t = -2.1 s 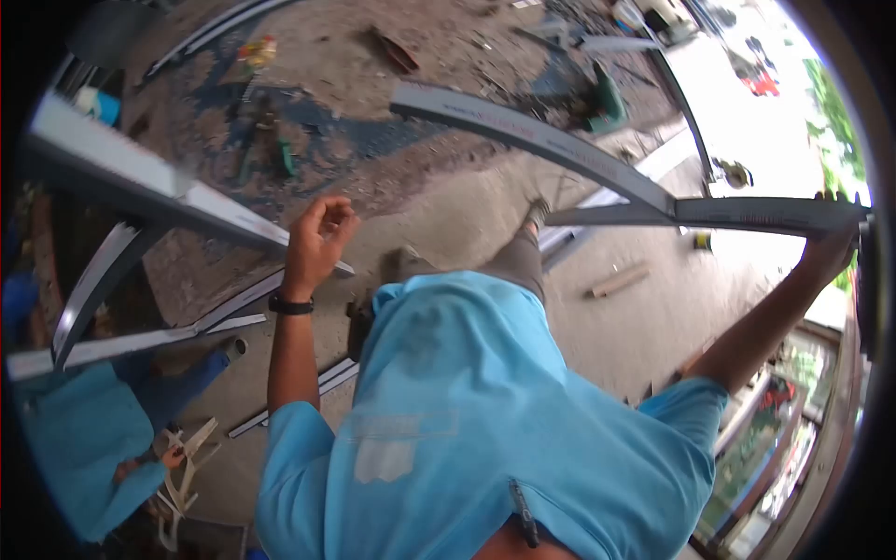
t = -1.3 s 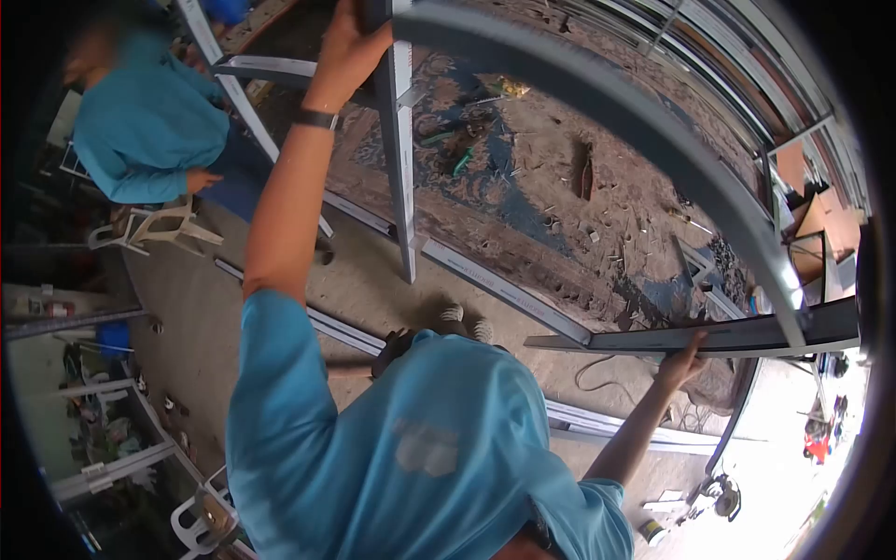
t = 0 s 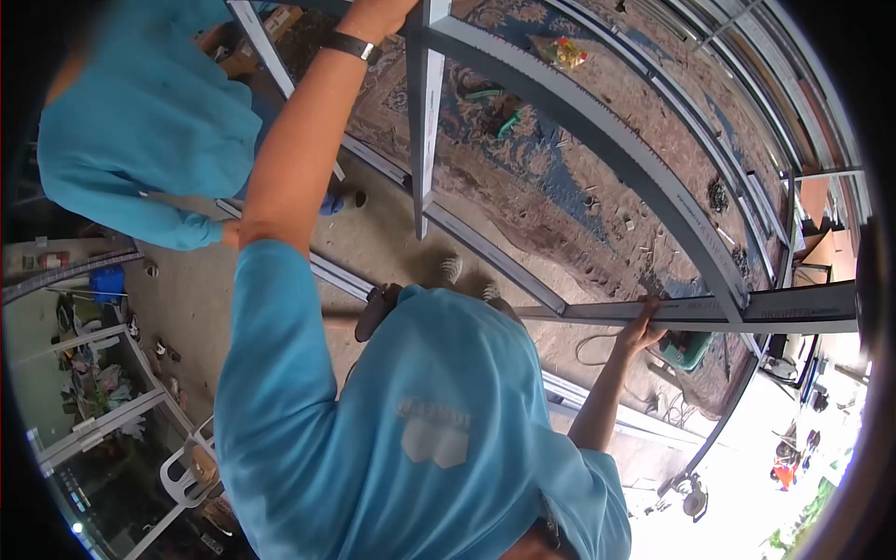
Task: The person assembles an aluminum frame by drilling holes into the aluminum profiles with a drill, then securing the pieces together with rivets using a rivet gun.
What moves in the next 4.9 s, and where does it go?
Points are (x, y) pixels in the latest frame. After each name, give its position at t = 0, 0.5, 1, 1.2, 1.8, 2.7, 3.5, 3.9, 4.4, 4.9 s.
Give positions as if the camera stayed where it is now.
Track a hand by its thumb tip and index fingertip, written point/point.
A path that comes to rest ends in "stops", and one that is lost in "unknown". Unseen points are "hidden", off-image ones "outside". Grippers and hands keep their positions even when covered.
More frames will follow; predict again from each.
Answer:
aluminum frame section with one long rail and open-ended crossbars: (672, 312) (679, 320) (679, 316) (678, 307) (700, 290) (723, 235) (717, 225) (726, 231) (731, 239) (768, 272)
aluminum frame section with two long rails joined by crossbars: (424, 91) (420, 87) (423, 83) (420, 78) (444, 67) (370, 6) (374, 7) (367, 5) (365, 5) outside
left hand: outside outside outside outside outside (478, 65)/(505, 13) (477, 63)/(507, 30) (471, 66)/(517, 15) (477, 63)/(501, 21) (478, 63)/(514, 29)
right hand: (652, 300)/(662, 295) (667, 304)/(663, 305) (657, 299)/(656, 300) (657, 289)/(655, 287) (681, 278)/(682, 274) (527, 73)/(554, 41) (497, 78)/(523, 38) (506, 63)/(517, 40) (504, 44)/(515, 42) (512, 44)/(518, 37)

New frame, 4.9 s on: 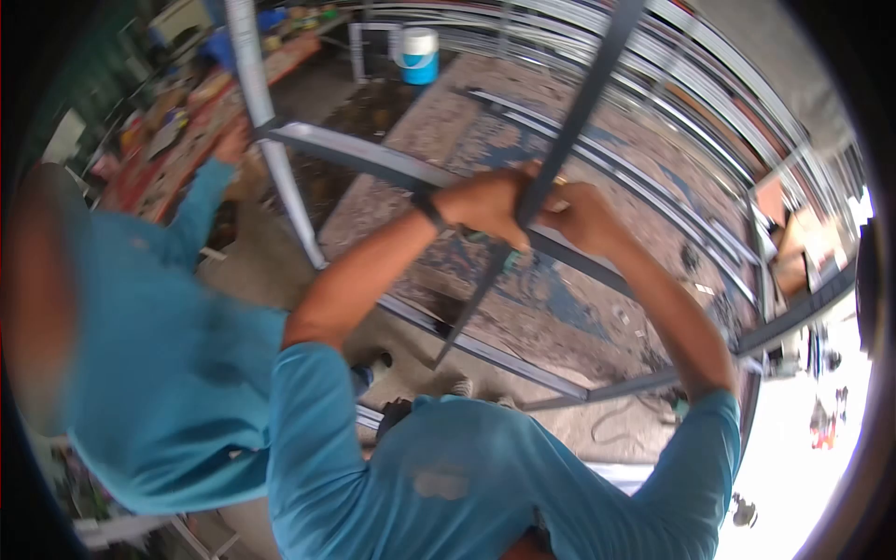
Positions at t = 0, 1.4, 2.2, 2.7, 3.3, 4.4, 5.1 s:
aluminum frame section with one long rail and open-ended crossbars: (742, 344) (753, 349) (733, 337) (715, 334) (673, 371) (652, 365) (679, 372)
aluminum frame section with two long rails joined by crossbars: (385, 162) (393, 163) (387, 168) (378, 167) (531, 272) stops
left hand: (521, 244)/(544, 207) (520, 248)/(542, 195) (518, 243)/(534, 200) (522, 243)/(532, 205) (446, 299)/(428, 279) (454, 344)/(457, 345) (455, 345)/(456, 345)
right hand: (541, 219)/(543, 210) (547, 222)/(547, 216) (549, 225)/(550, 213) (603, 198)/(593, 204) (471, 350)/(469, 341) (461, 337)/(463, 333) (463, 337)/(463, 332)

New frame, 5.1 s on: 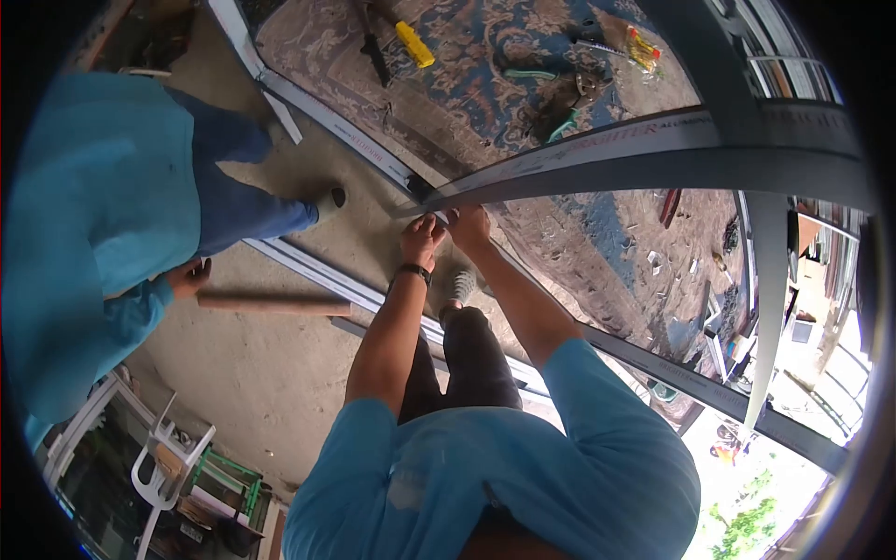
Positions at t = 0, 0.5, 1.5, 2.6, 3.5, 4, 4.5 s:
aluminum frame section with one long rail and open-ended crossbars: (693, 386) (688, 382) (703, 390) (692, 381) (709, 462) hidden hidden
aluminum frame section with two long rails joined by crossbars: (616, 157) (616, 157) (616, 157) (525, 46) (583, 92) (745, 270) (780, 369)
left hand: (431, 214)/(432, 211) (431, 215)/(431, 212) (445, 223)/(435, 214) (627, 235)/(641, 129) unknown
right hand: (447, 208)/(448, 200) (437, 211)/(445, 203) (448, 212)/(452, 204) (655, 377)/(676, 375) (775, 491)/(774, 482) unknown

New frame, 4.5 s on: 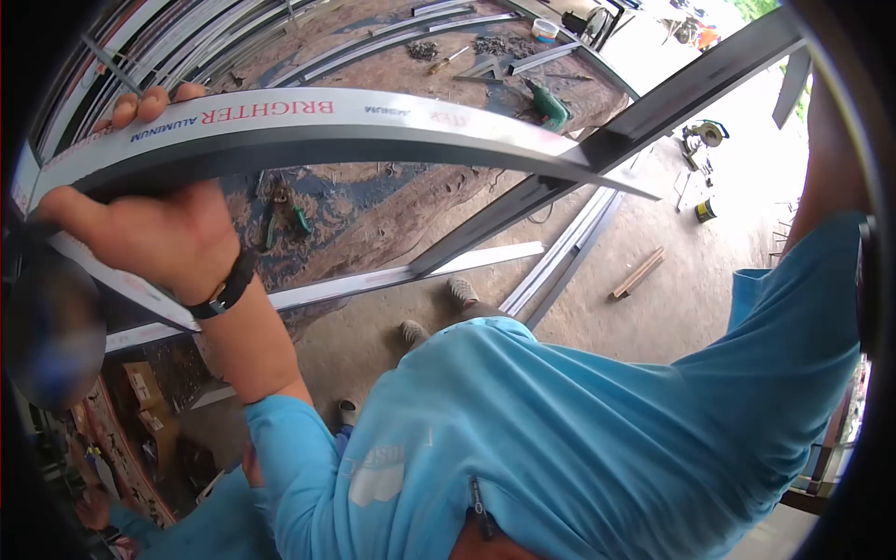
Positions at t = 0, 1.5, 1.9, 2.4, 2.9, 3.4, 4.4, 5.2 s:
aluminum frame section with two long rails joined by crossbars: (336, 126) (276, 92) (280, 102) (258, 134) (403, 105) (400, 114) (412, 94) (378, 122)
left hand: (50, 214)/(111, 123) (65, 265)/(71, 236) (77, 249)/(84, 232) (464, 13)/outside (456, 16)/outside (439, 40)/(410, 9) (435, 21)/outside (412, 21)/(393, 21)

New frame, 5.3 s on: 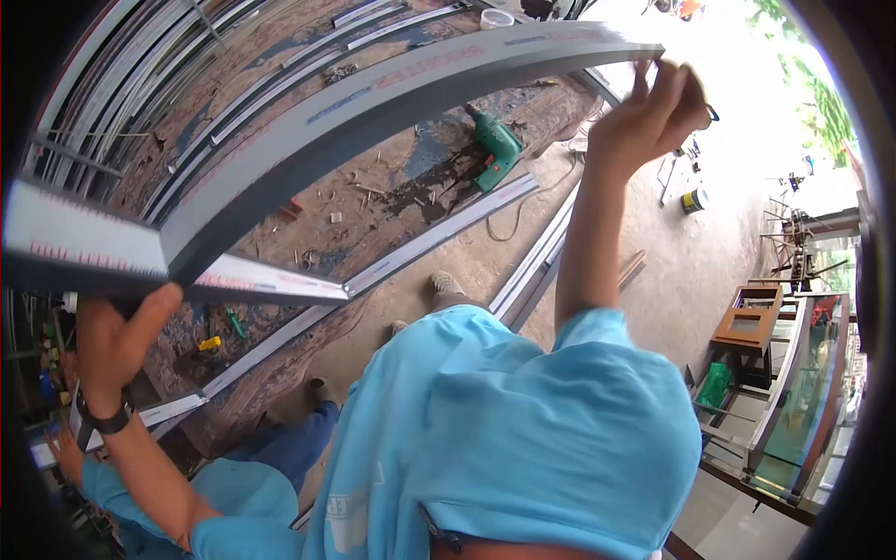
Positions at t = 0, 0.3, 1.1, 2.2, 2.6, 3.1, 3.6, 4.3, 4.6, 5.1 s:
aluminum frame section with one long rail and open-ended crossbars: (77, 245) (44, 284) (52, 227) outside outside outside outside outside outside outside
aluminum frame section with two long rails joined by crossbars: (252, 280) (275, 271) (241, 238) (311, 125) (129, 244) (316, 105) (313, 98) (310, 97) (307, 98) (311, 115)
green corded electric drill: (496, 144) (494, 171) (650, 130) (299, 287) (279, 276) (202, 231) (271, 253) (267, 262) (276, 324) (166, 230)
left hand: (162, 295)/(149, 271) (150, 324)/(132, 284) (129, 262)/(113, 233) (327, 36)/(299, 23) (303, 50)/(287, 39) (320, 49)/(284, 15) (302, 278)/(263, 267) (280, 280)/(252, 260) (269, 401)/(248, 348) (96, 355)/(151, 282)
right hand: (656, 74)/(656, 61) (480, 141)/(503, 121) (636, 138)/(660, 130) (298, 293)/(270, 257) (271, 269)/(261, 240) (305, 4)/outside (363, 44)/(328, 15) (369, 44)/(324, 7) (357, 42)/(305, 2) (370, 38)/(327, 11)

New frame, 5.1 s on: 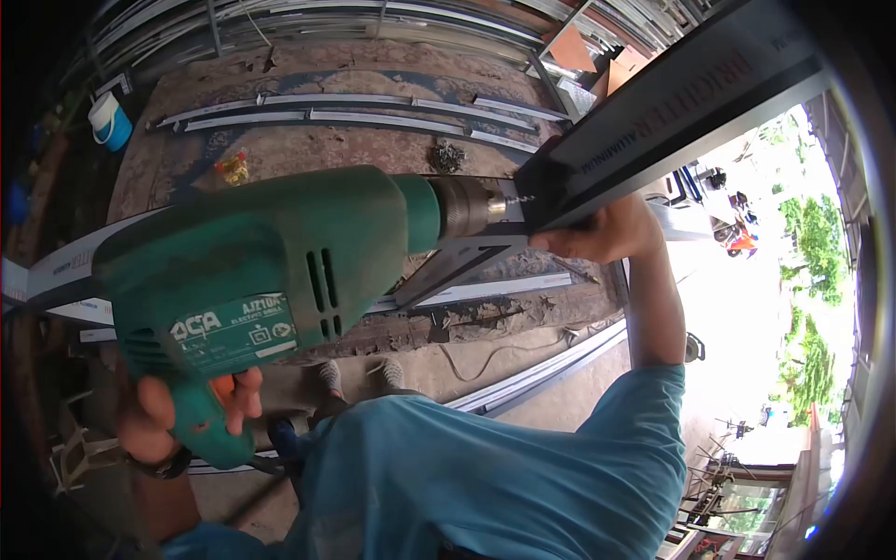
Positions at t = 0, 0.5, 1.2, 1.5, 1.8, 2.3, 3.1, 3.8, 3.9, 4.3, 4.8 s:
aluminum frame section with one long rail and open-ended crossbars: (672, 112) (666, 122) (667, 124) (671, 120) (670, 121) (671, 129) (653, 105) (621, 65) (618, 61) (625, 57) (656, 80)
aluminum frame section with two long rails joined by crossbars: (455, 263) (456, 264) (449, 261) (453, 257) (454, 257) (456, 264) (451, 239) (448, 225) (445, 228) (445, 231) (453, 246)
green corded electric drill: (266, 273) (273, 268) (275, 248) (272, 239) (275, 234) (288, 243) (319, 77) (268, 146) (273, 155) (294, 98) (343, 42)
left hand: (134, 393)/(225, 325) (132, 366)/(229, 335) (122, 272)/(213, 285) (123, 251)/(213, 280) (119, 242)/(215, 271) (130, 233)/(231, 297) (238, 14)/(242, 74) (183, 160)/(201, 112) (185, 183)/(201, 130) (201, 83)/(217, 93) outside
right hand: (548, 243)/(543, 189) (543, 245)/(548, 200) (545, 243)/(549, 165) (546, 241)/(556, 182) (547, 240)/(555, 177) (546, 263)/(543, 220) (530, 237)/(531, 196) (518, 206)/(511, 147) (519, 205)/(510, 145) (519, 205)/(510, 137) (527, 225)/(520, 153)

